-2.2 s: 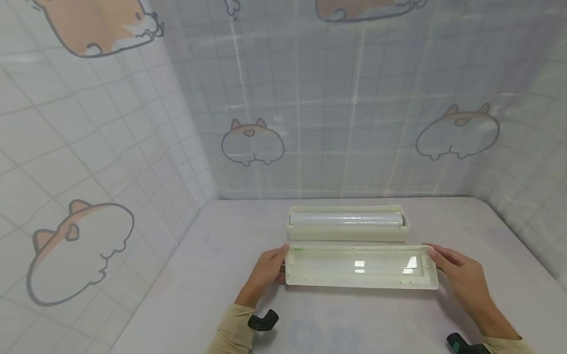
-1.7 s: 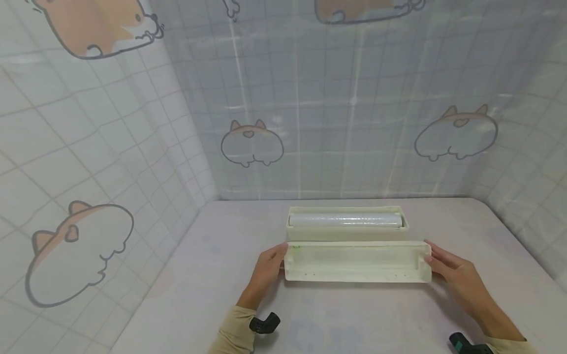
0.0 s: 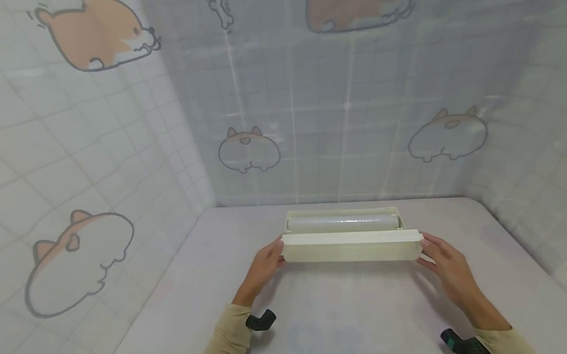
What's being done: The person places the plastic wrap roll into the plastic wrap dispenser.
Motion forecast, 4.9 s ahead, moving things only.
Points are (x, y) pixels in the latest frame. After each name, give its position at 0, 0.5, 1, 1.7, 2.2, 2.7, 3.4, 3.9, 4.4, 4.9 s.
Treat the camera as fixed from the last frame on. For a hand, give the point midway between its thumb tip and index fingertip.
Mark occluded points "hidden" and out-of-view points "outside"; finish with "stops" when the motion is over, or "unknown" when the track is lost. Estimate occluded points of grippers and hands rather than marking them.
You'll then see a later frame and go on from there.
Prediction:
white dispenser lid with green label: (352, 246) (352, 240) (354, 234) (352, 232) (350, 231) (349, 229) (347, 223) (347, 222) (347, 219) (345, 217)
left hand: (275, 240) (276, 238) (278, 237) (281, 231) (279, 231) (281, 233) (281, 231) (283, 231) stops
right hand: (416, 239) (416, 233) (419, 229) (415, 227) (411, 230) (406, 231) (399, 231) (399, 229) (397, 222) (395, 221)

